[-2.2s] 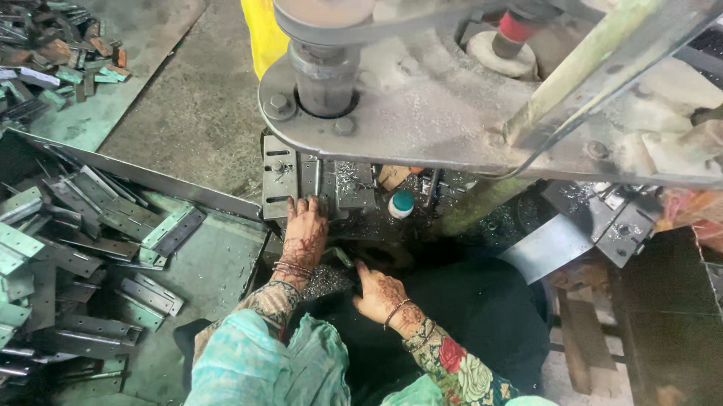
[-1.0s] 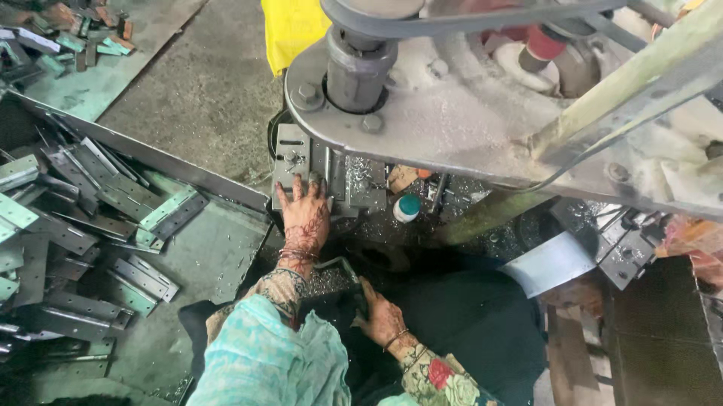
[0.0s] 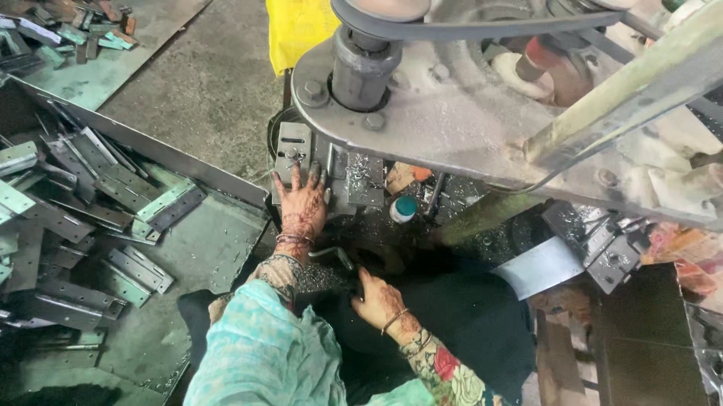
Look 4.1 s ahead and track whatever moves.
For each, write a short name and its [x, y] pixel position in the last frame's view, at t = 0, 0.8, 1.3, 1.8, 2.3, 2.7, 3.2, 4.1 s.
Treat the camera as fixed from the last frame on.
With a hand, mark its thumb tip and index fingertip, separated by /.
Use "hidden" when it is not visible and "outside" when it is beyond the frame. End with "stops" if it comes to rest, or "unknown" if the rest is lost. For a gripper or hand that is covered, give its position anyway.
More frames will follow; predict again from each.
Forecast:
steel hinge: [330, 165] [330, 160] [330, 191] [329, 218] [334, 199] [329, 189] [333, 185] [330, 177]
left hand: [323, 195]/[324, 172] [322, 185]/[324, 168] [325, 233]/[323, 209] [310, 232]/[309, 214] [303, 205]/[294, 172] [324, 233]/[328, 202] [327, 220]/[330, 194] [323, 212]/[323, 204]
right hand: [354, 301]/[360, 266] [354, 300]/[360, 252] [361, 284]/[362, 261] [368, 267]/[371, 242] [355, 228]/[353, 209] [348, 278]/[354, 243] [359, 304]/[366, 269] [356, 293]/[361, 262]

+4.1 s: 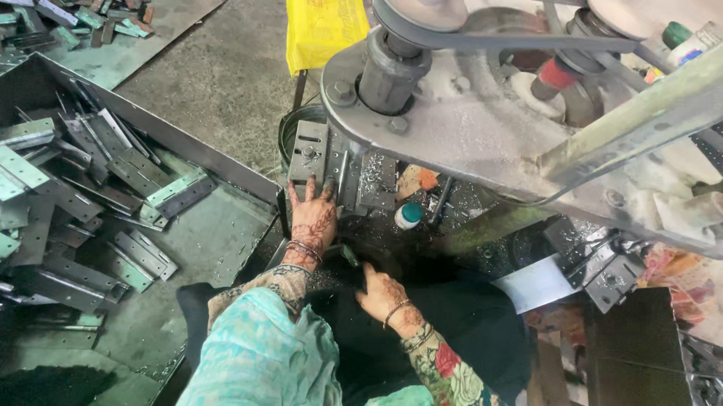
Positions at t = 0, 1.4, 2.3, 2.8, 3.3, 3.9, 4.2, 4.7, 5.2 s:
bent metal lever handle: [354, 263] [354, 279] [348, 268] [345, 260] [345, 259] [347, 271] [344, 269] [346, 268] [346, 277]
steel hinge: [148, 254] [148, 254] [148, 254] [142, 260] [190, 264] [195, 245] [317, 210] [336, 177] [334, 176]
steel hinge: [129, 270] [129, 270] [129, 270] [129, 270] [185, 274] [196, 273] stops
left hand: [332, 213]/[332, 204] [338, 199]/[337, 184] [278, 209]/[272, 194] [178, 264]/[150, 260] [213, 275]/[207, 259] [190, 258]/[174, 237] [324, 234]/[319, 205] [331, 224]/[347, 202] [334, 217]/[335, 195]
right hand: [359, 295]/[365, 265] [353, 310]/[360, 273] [357, 303]/[364, 271] [354, 291]/[362, 259] [356, 290]/[362, 259] [351, 300]/[359, 270] [347, 298]/[355, 268] [352, 303]/[358, 271] [347, 316]/[353, 278]

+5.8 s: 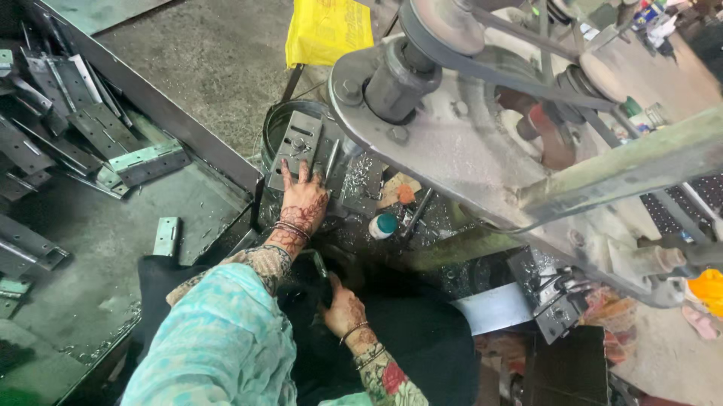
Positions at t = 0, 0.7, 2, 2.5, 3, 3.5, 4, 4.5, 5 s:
bent metal lever handle: [323, 271] [324, 279] [322, 264] [323, 275] [337, 268] [337, 266] [332, 258] [331, 263] [330, 268]
steel hinge: [330, 165] [335, 172] [331, 160] [336, 155] [344, 233] [350, 218] [360, 196] [338, 180] [339, 175]
left hand: [323, 198]/[321, 193] [327, 205]/[323, 202] [323, 182]/[323, 166] [323, 178]/[326, 160] [309, 238]/[314, 221] [318, 226]/[330, 205] [321, 180]/[323, 168] [321, 222]/[323, 192] [312, 211]/[328, 186]
right hand: [319, 306]/[331, 272] [317, 314]/[334, 279] [324, 298]/[338, 266] [320, 318]/[335, 278] [333, 302]/[344, 277] [331, 295]/[343, 270] [366, 221]/[376, 206] [329, 239]/[341, 208] [324, 309]/[341, 272]

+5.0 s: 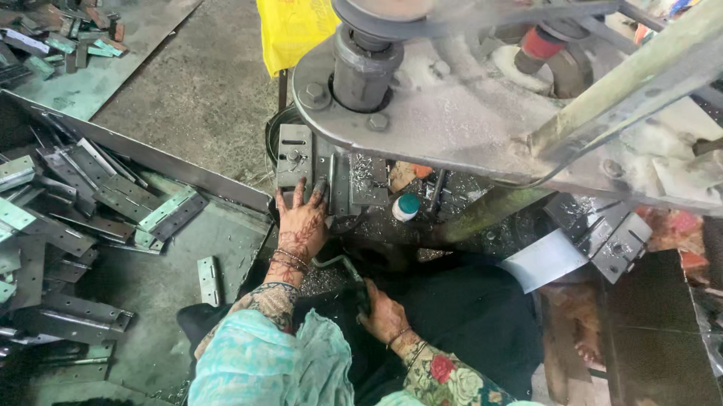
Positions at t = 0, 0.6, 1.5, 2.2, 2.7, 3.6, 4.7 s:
steel hinge: [332, 184] [329, 179] [330, 174] [332, 169] [330, 166] hidden hidden
steel hinge: [209, 281] [209, 281] [209, 281] [209, 281] [209, 281] hidden [193, 275]
left hand: [322, 223]/[330, 195] [328, 206]/[322, 191] [330, 212]/[325, 206] [328, 189]/[332, 182] [328, 202]/[326, 183] [209, 241]/[193, 227] [197, 278]/[156, 269]
right hand: [360, 315]/[368, 275] [361, 306]/[367, 272] [357, 316]/[365, 277] [357, 319]/[362, 276] [359, 306]/[363, 272] [356, 303]/[360, 270] [355, 296]/[360, 264]

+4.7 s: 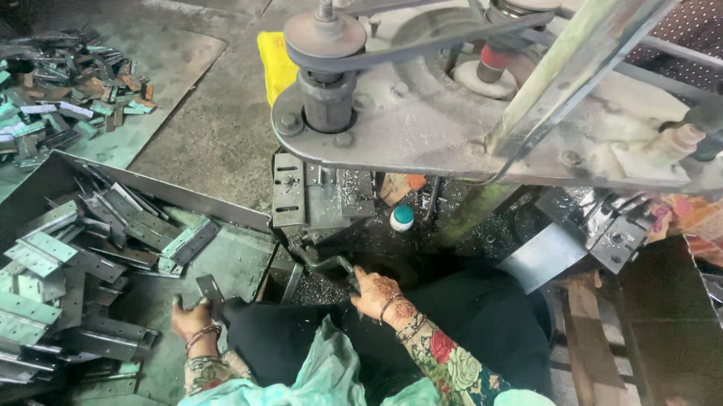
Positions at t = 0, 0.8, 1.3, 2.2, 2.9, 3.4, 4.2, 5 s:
steel hinge: [210, 294] [322, 203] [318, 199] [314, 200] [311, 189] [312, 189] [314, 187] [314, 200]
left hand: [210, 293]/[174, 288] [347, 248]/[337, 203] [323, 235]/[318, 207] [315, 225]/[309, 213] [320, 213]/[317, 199] [319, 216]/[317, 208] [310, 212]/[314, 196] [307, 212]/[310, 191]
right hand: [352, 297]/[356, 268] [353, 300]/[356, 269] [351, 299]/[355, 269] [351, 306]/[355, 271] [352, 318]/[355, 280] [350, 319]/[354, 277] [350, 316]/[352, 278] [351, 315]/[354, 290]

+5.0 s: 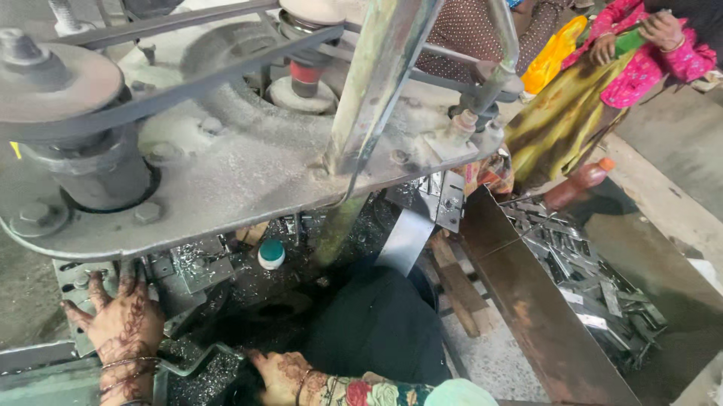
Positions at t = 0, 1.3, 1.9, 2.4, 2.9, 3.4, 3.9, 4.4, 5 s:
bent metal lever handle: [235, 353] [216, 352] [232, 362] [214, 352] [229, 364] [208, 353] [213, 352] [219, 350] [208, 351]
steel hinge: [152, 282] [146, 270] [150, 275] [146, 275] [141, 275] [126, 282] [140, 301] [163, 333] [157, 291]
left hand: [149, 297]/[144, 270] [154, 301]/[146, 279] [150, 302]/[146, 272] [146, 299]/[139, 269] [139, 286]/[132, 259] [142, 323]/[128, 296] [143, 350]/[139, 328] [140, 353]/[127, 340] [130, 330]/[107, 288]
right hand: [254, 394]/[248, 361] [244, 387]/[236, 343] [256, 399]/[245, 350] [242, 384]/[235, 343] [252, 405]/[239, 358] [245, 389]/[235, 346] [231, 393]/[225, 353] [232, 352]/[228, 315] [195, 323]/[175, 308]

